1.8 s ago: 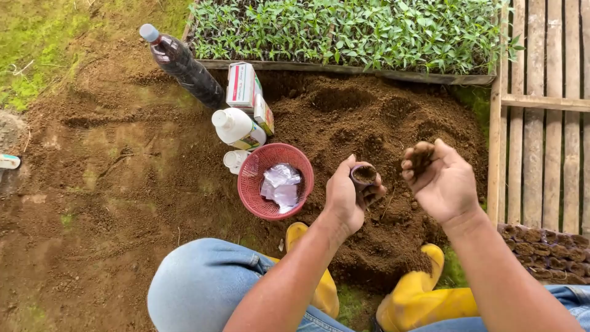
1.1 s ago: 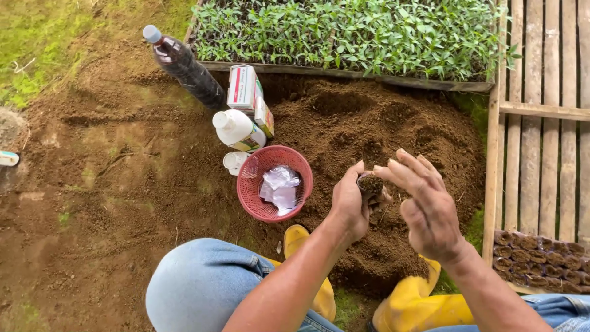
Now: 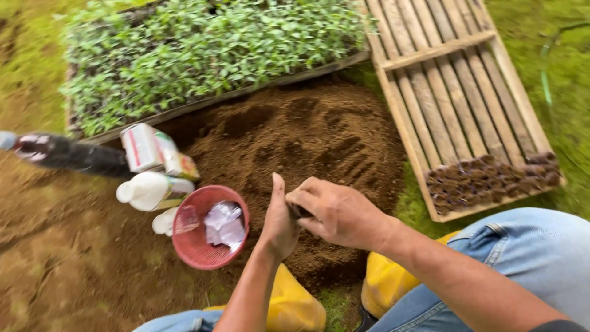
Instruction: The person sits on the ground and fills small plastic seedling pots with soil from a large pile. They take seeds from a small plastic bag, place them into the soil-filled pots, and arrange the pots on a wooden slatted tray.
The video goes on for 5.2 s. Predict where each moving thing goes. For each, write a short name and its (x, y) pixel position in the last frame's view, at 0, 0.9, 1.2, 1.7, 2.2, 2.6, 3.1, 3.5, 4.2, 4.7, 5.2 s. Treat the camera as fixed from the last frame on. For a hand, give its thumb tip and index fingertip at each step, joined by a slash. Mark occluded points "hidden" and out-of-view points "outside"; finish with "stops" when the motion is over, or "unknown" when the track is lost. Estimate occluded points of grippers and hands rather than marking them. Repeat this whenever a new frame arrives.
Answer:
small soil-filled plastic seedling pot: (298, 209) (507, 109) (533, 143) (520, 158) (524, 159) (528, 161) (528, 161) hidden hidden hidden hidden
left hand: (272, 170)/(325, 183) (295, 181)/(330, 192) (288, 187)/(318, 201) (295, 185)/(322, 200) (301, 182)/(327, 198) (322, 200)/(318, 189) (309, 119)/(353, 111) (316, 166)/(302, 143) (175, 177)/(161, 156) (168, 174)/(150, 159) (164, 178)/(149, 161)
right hand: (299, 221)/(288, 201) (497, 121)/(487, 117) (524, 149)/(521, 151) (519, 164)/(515, 156) (521, 165)/(515, 157) (559, 124)/(557, 141) (360, 128)/(334, 82) (320, 124)/(292, 122) (229, 209)/(228, 214) (202, 230)/(202, 229) (207, 225)/(208, 219)

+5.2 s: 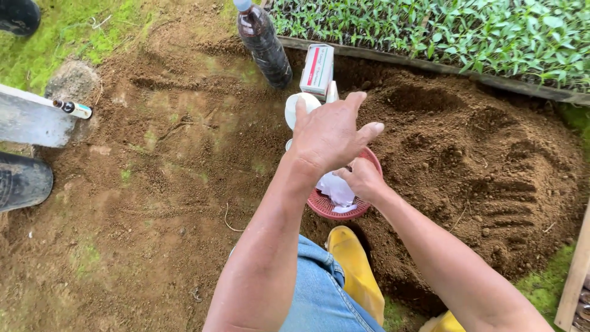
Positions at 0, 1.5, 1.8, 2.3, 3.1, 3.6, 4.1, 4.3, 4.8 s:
small clear plastic seedling bag: hidden (366, 154) (421, 175) (522, 226) (520, 231) (525, 240) (521, 235) (518, 233) (502, 222)
left hand: (379, 124)/(363, 97) (362, 164)/(361, 166) (414, 186)/(404, 175) (527, 224)/(515, 225) (521, 225)/(519, 229) (519, 234)/(516, 233) (516, 223)/(513, 228) (513, 220)/(505, 223) (500, 205)/(496, 214)
right hand: (335, 178)/(334, 172) (371, 150)/(365, 147) (426, 173)/(423, 175) (522, 218)/(500, 229) (533, 217)/(509, 205) (521, 222)/(519, 235) (530, 217)/(510, 236) (529, 219)/(510, 236) (515, 222)/(499, 227)

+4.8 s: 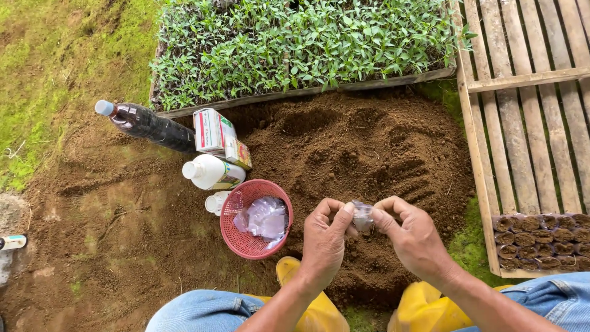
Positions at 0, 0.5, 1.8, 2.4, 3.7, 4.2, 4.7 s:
small clear plastic seedling bag: (362, 218) (365, 216) (365, 217) (367, 211) (362, 211) (365, 205) (369, 203)
left hand: (350, 206)/(351, 215) (372, 218)/(362, 224) (353, 209)/(350, 194) (342, 215)/(338, 194) (362, 213)/(356, 221) (366, 212)/(365, 199) (371, 220)/(363, 215)
right hand: (374, 213)/(369, 221) (375, 211)/(371, 219) (378, 210)/(370, 214) (382, 209)/(374, 214) (368, 216)/(369, 213) (376, 209)/(366, 210) (381, 205)/(372, 200)

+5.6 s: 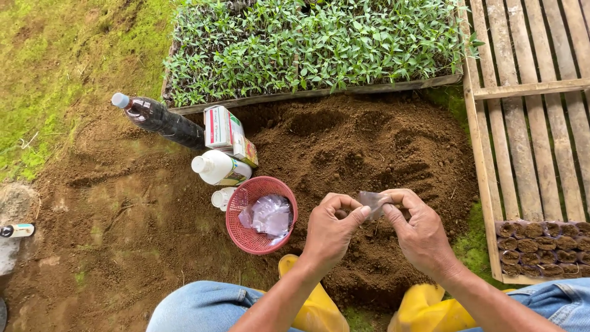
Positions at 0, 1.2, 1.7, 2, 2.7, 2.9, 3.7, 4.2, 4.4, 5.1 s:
left hand: (369, 209)/(364, 213) (362, 205)/(365, 206) (361, 202)/(362, 205) (358, 201)/(359, 207) (353, 196)/(356, 200) (354, 198)/(359, 204) (347, 193)/(359, 207) (345, 189)/(361, 206) (347, 191)/(360, 198) (367, 205)/(363, 209)
right hand: (383, 206)/(374, 210) (379, 209)/(375, 210) (379, 208)/(374, 208) (382, 208)/(382, 204) (383, 208)/(382, 202) (384, 207)/(384, 201) (382, 208)/(382, 205) (385, 202)/(382, 205) (385, 201)/(382, 207) (383, 203)/(380, 210)

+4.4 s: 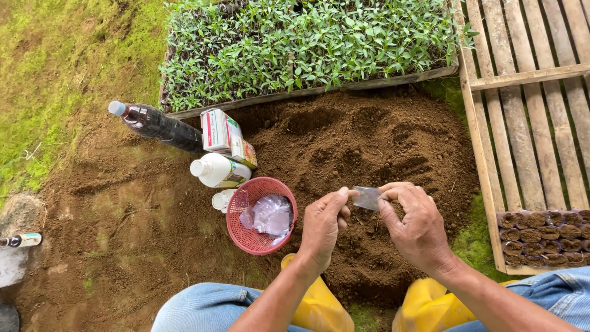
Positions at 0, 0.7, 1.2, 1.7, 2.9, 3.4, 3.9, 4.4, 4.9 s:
small clear plastic seedling bag: (367, 198) (365, 203) (366, 202) (371, 208) (380, 203) (363, 204) (366, 199) (366, 205) (371, 212)
left hand: (343, 189)/(356, 195) (363, 202)/(360, 206) (358, 201)/(360, 201) (364, 203)/(365, 204) (354, 192)/(366, 200) (351, 193)/(355, 208) (348, 195)/(362, 197) (356, 197)/(359, 199) (360, 207)/(364, 211)
right hand: (382, 197)/(379, 203) (380, 199)/(378, 207) (379, 200)/(376, 207) (374, 199)/(373, 203) (386, 186)/(376, 210) (380, 206)/(370, 192) (379, 201)/(375, 207) (377, 206)/(374, 210) (378, 200)/(377, 204)

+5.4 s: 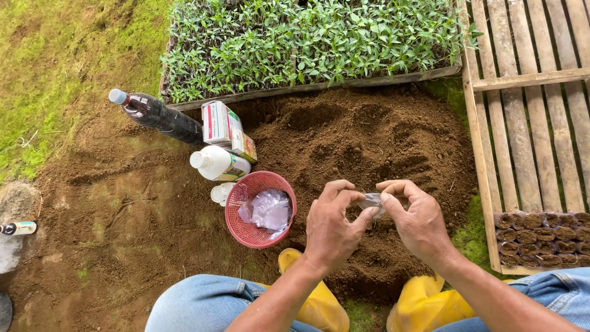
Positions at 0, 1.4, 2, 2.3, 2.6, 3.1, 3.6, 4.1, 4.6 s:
small clear plastic seedling bag: (372, 203) (368, 197) (373, 195) (374, 194) (364, 202) (366, 196) (371, 193) (371, 194) (327, 183)
left hand: (374, 207)/(364, 203) (367, 208)/(366, 193) (371, 211)/(372, 188) (363, 204)/(366, 192) (359, 196)/(359, 200) (355, 190)/(367, 195) (359, 194)/(371, 184) (362, 198)/(369, 188) (346, 224)/(335, 189)

